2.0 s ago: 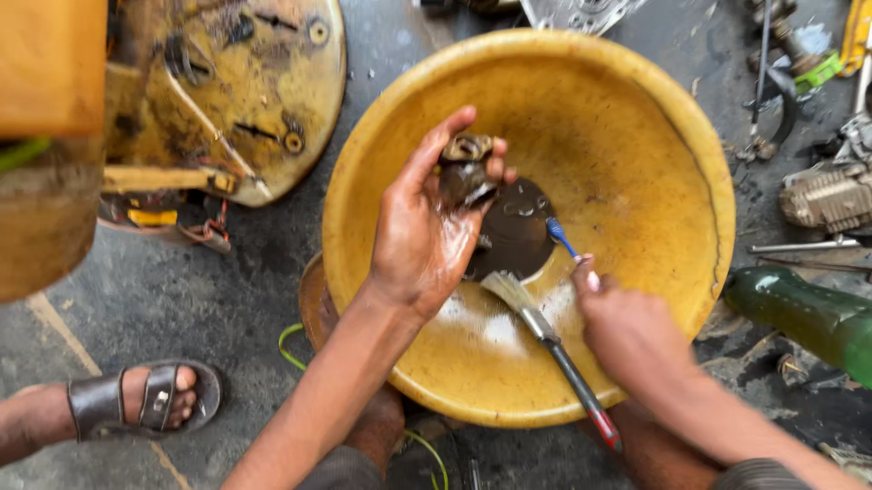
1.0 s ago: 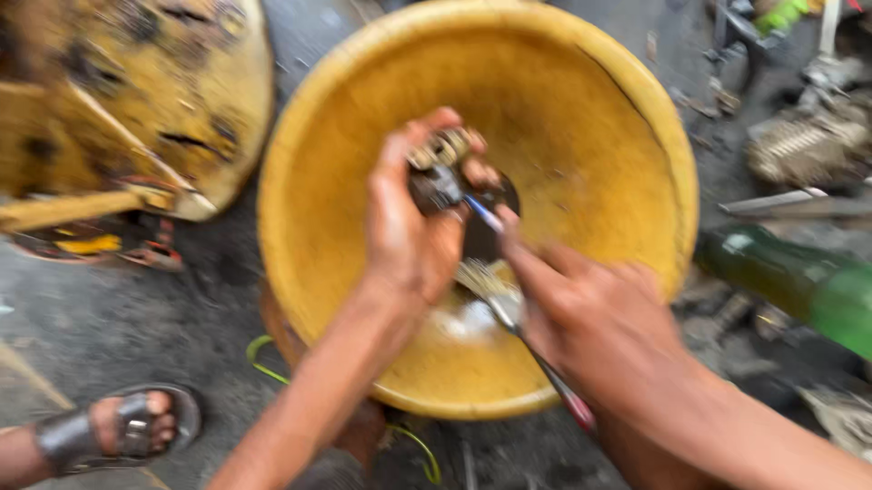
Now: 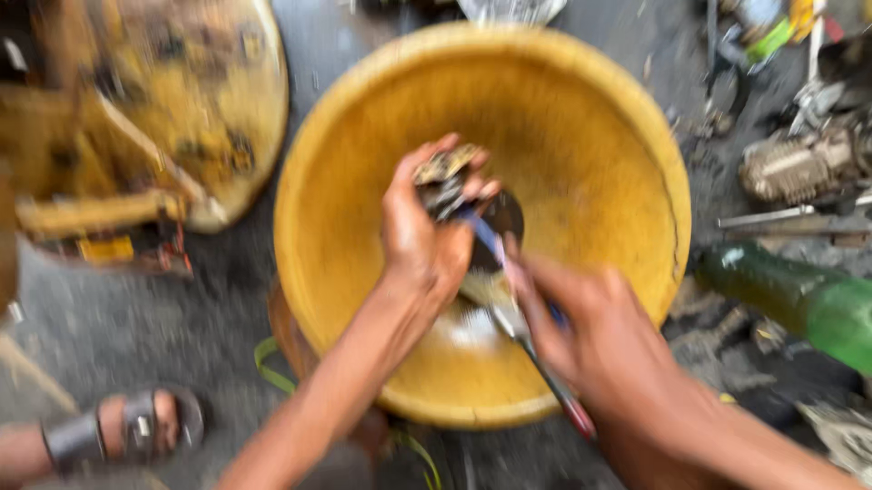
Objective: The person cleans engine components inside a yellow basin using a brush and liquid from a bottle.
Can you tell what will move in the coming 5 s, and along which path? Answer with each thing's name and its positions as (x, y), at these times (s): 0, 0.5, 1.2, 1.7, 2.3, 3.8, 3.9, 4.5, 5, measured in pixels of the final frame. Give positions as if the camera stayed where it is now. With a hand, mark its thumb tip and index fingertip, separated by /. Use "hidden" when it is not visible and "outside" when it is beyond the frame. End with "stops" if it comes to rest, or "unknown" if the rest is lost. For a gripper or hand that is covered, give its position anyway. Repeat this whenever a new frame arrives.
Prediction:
brass-coloured metal engine part: (446, 182) (424, 185) (416, 236) (438, 244) (441, 249) (463, 227) (462, 227) (464, 246) (441, 247)
blue and pink toothbrush: (510, 265) (490, 273) (560, 267) (517, 275) stops
green plastic bottle: (804, 302) (804, 302) (804, 302) (804, 302) (783, 289) (625, 315) (623, 307) (621, 304) (641, 301)
left hand: (424, 150)/(453, 143) (402, 154)/(431, 147) (423, 165)/(416, 177) (433, 260)/(436, 224) (440, 236)/(457, 208) (466, 221)/(465, 195) (470, 223)/(470, 195) (473, 263)/(485, 229) (461, 268)/(464, 231)
right hand: (519, 284)/(508, 255) (511, 310)/(498, 270) (574, 296)/(560, 259) (714, 370)/(718, 355) (737, 310)/(811, 264) (729, 363)/(662, 284) (730, 364)/(659, 286) (734, 367)/(668, 283) (744, 372)/(688, 287)

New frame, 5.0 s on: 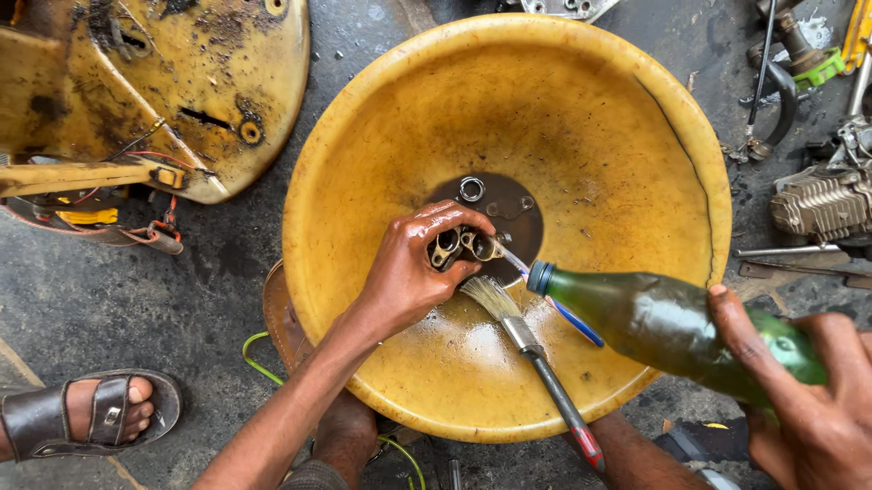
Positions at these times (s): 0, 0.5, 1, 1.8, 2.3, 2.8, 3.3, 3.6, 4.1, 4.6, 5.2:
brass-coloured metal engine part: (461, 246) (478, 234) (471, 222) (466, 225) (463, 236) (485, 265) (481, 211) (496, 219) (523, 232) (637, 129) (776, 4)
green plastic bottle: (681, 328) (660, 352) (660, 348) (669, 347) (702, 350) (697, 353) outside outside (852, 420) (830, 418) (818, 420)
left hand: (479, 271)/(487, 233) (483, 228)/(483, 203) (470, 203)/(473, 184) (481, 228)/(478, 187) (488, 261)/(499, 205) (479, 282)/(516, 245) (455, 270)/(503, 241) (452, 253)/(502, 229) (490, 243)/(549, 204) (727, 26)/outside (761, 14)/outside
right hand: (759, 400)/(714, 311) (735, 404)/(677, 318) (750, 403)/(693, 316) (732, 404)/(699, 319) (744, 389)/(722, 328) (747, 413)/(733, 315) (740, 369)/(812, 335) (726, 377)/(810, 343) (710, 391)/(778, 365) (698, 375)/(773, 354) (709, 381)/(761, 367)

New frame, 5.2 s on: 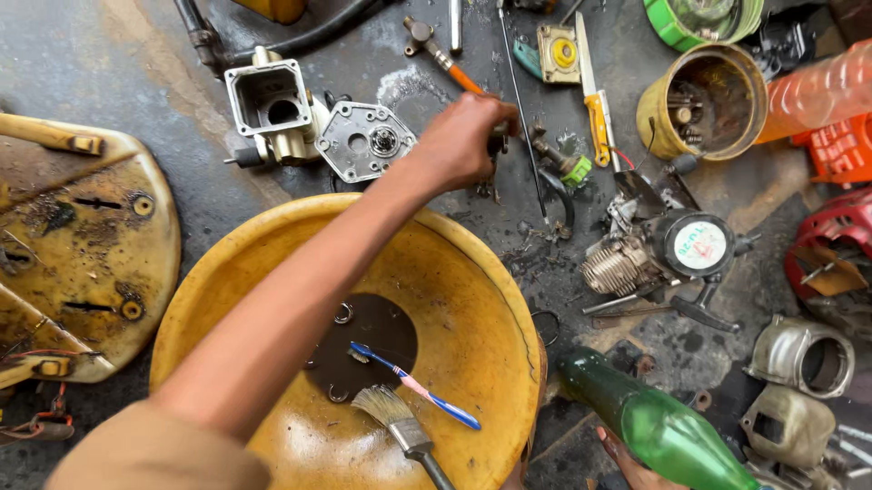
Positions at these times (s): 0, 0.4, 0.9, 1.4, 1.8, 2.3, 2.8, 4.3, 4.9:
brass-coloured metal engine part: (496, 140) (480, 149) (461, 159) (452, 154) stops
paintbrush with black and red handle: (420, 451) (420, 451) (420, 451) (420, 451) (420, 451) (420, 451) (414, 450) (371, 431) (413, 437)
green plastic bottle: (654, 427) (657, 420) (650, 423) (628, 396) stops
bunch of small metal rings and fittings: (298, 357) (298, 357) (298, 357) (308, 322) (312, 365) (291, 372) (312, 365) (316, 357) (307, 363)
left hand: (488, 148)/(512, 130) (480, 167)/(484, 172) (424, 142)/(434, 155) (300, 378)/(309, 330) (303, 388)/(301, 360) (283, 351)/(308, 353) (270, 324)/(318, 351) (274, 313)/(348, 307) (289, 336)/(292, 322)
right hand: (601, 416)/(637, 388) (599, 422)/(624, 398) (593, 416)/(608, 397) (595, 455)/(591, 440) (475, 438)/(464, 407) (467, 386)/(402, 357) (418, 419)/(376, 387) (371, 387)/(323, 355) (412, 402)/(400, 391)

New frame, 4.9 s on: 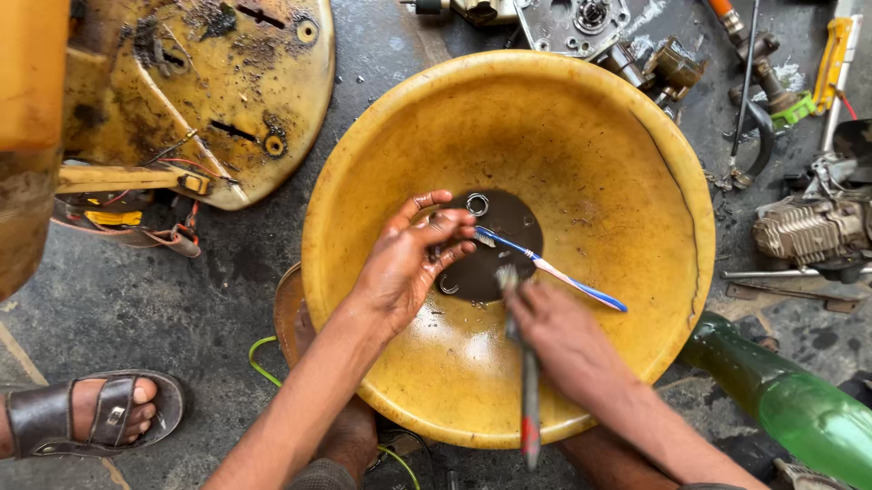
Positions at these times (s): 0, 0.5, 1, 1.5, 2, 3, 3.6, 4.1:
blue and pink toothbrush: (550, 269) (550, 269) (550, 269) (550, 269) (550, 269) (538, 265) (541, 241) (532, 247)
paintbrush with black and red handle: (526, 354) (544, 342) (535, 339) (538, 334) (536, 365) stops
bunch of small metal rings and fittings: (436, 248) (481, 273) (466, 259) (452, 246) (438, 233) (500, 180) hidden hidden
left hand: (440, 214)/(443, 201) (481, 224)/(519, 243) (488, 220)/(517, 222) (485, 222)/(510, 220) (462, 235)/(469, 218) (483, 153)/(512, 162) (502, 146)/(527, 142) (500, 131)/(537, 147)
right hand: (526, 322)/(514, 306) (518, 299)/(493, 256) (525, 287)/(502, 245) (525, 283)/(507, 242) (571, 341)/(524, 287) (547, 299)/(538, 268) (530, 265)/(521, 252) (523, 284)/(517, 248)

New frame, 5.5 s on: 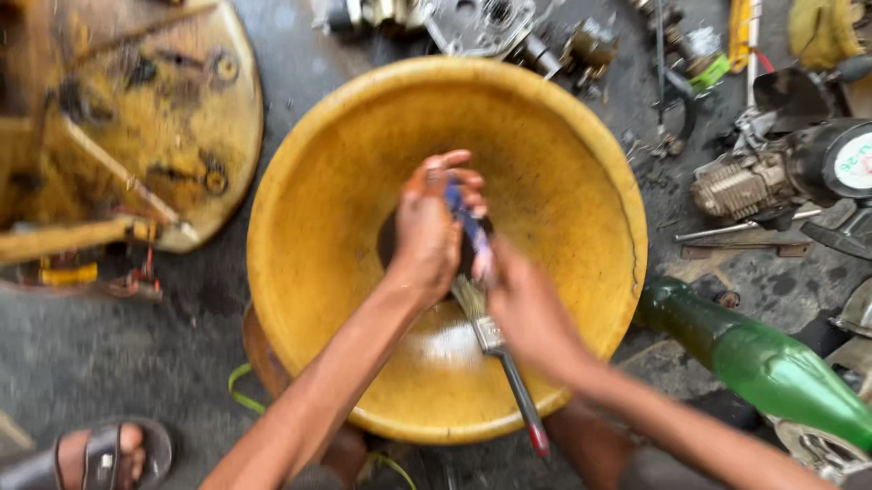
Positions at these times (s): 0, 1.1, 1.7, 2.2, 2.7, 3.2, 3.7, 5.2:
blue and pink toothbrush: (481, 250) (501, 289) (451, 246) (459, 285) (455, 248) (495, 269) (513, 259) (517, 299)
bunch of small metal rings and fittings: hidden hidden (429, 197) (407, 221) (419, 219) (409, 209) hidden (392, 242)
left hand: (426, 165)/(456, 159) (394, 166)/(407, 184) (386, 162)/(411, 192) (353, 156)/(403, 199) (366, 159)/(462, 181) (364, 149)/(419, 192) (445, 177)/(462, 229) (389, 211)/(410, 208)
right hand: (493, 281)/(480, 267) (538, 328)/(501, 278) (495, 297)/(457, 241) (506, 330)/(460, 281) (485, 294)/(461, 247) (511, 302)/(497, 259) (538, 286)/(492, 250) (538, 328)/(505, 284)

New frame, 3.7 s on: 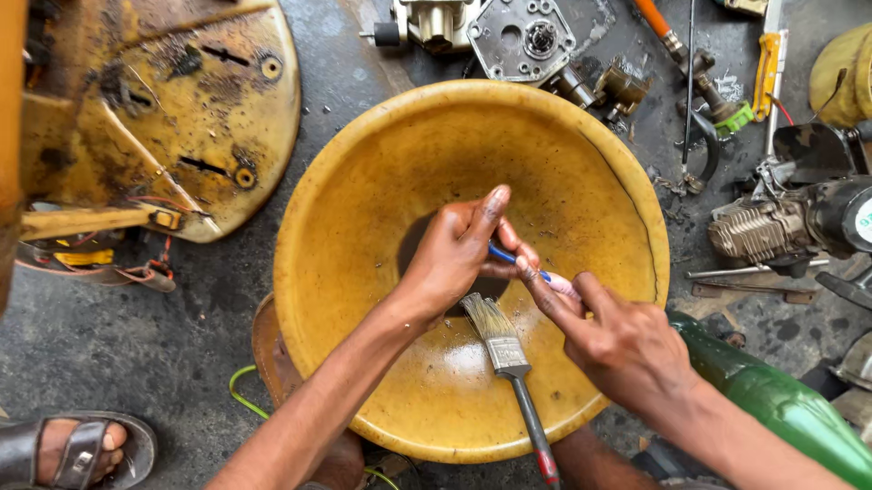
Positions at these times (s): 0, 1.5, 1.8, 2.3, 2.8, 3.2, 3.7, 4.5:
blue and pink toothbrush: (550, 280) (543, 321) (552, 307) (504, 327) (535, 306) (513, 300) (518, 300) (542, 315)
bunch of small metal rings and fittings: hidden (431, 248) (439, 256) (455, 258) (472, 260) (473, 269) (459, 271) hidden
left hand: (496, 191)/(504, 244) (432, 218)/(452, 217) (437, 214)/(460, 223) (466, 245)/(484, 271) (484, 274)/(499, 258) (493, 253)/(476, 281) (476, 245)/(463, 266) (449, 232)/(441, 265)
right hand: (571, 310)/(531, 268) (561, 352)/(530, 304) (557, 334)/(544, 291) (514, 351)/(497, 314) (541, 326)/(524, 287) (548, 345)/(512, 297) (537, 343)/(506, 283) (551, 337)/(531, 298)

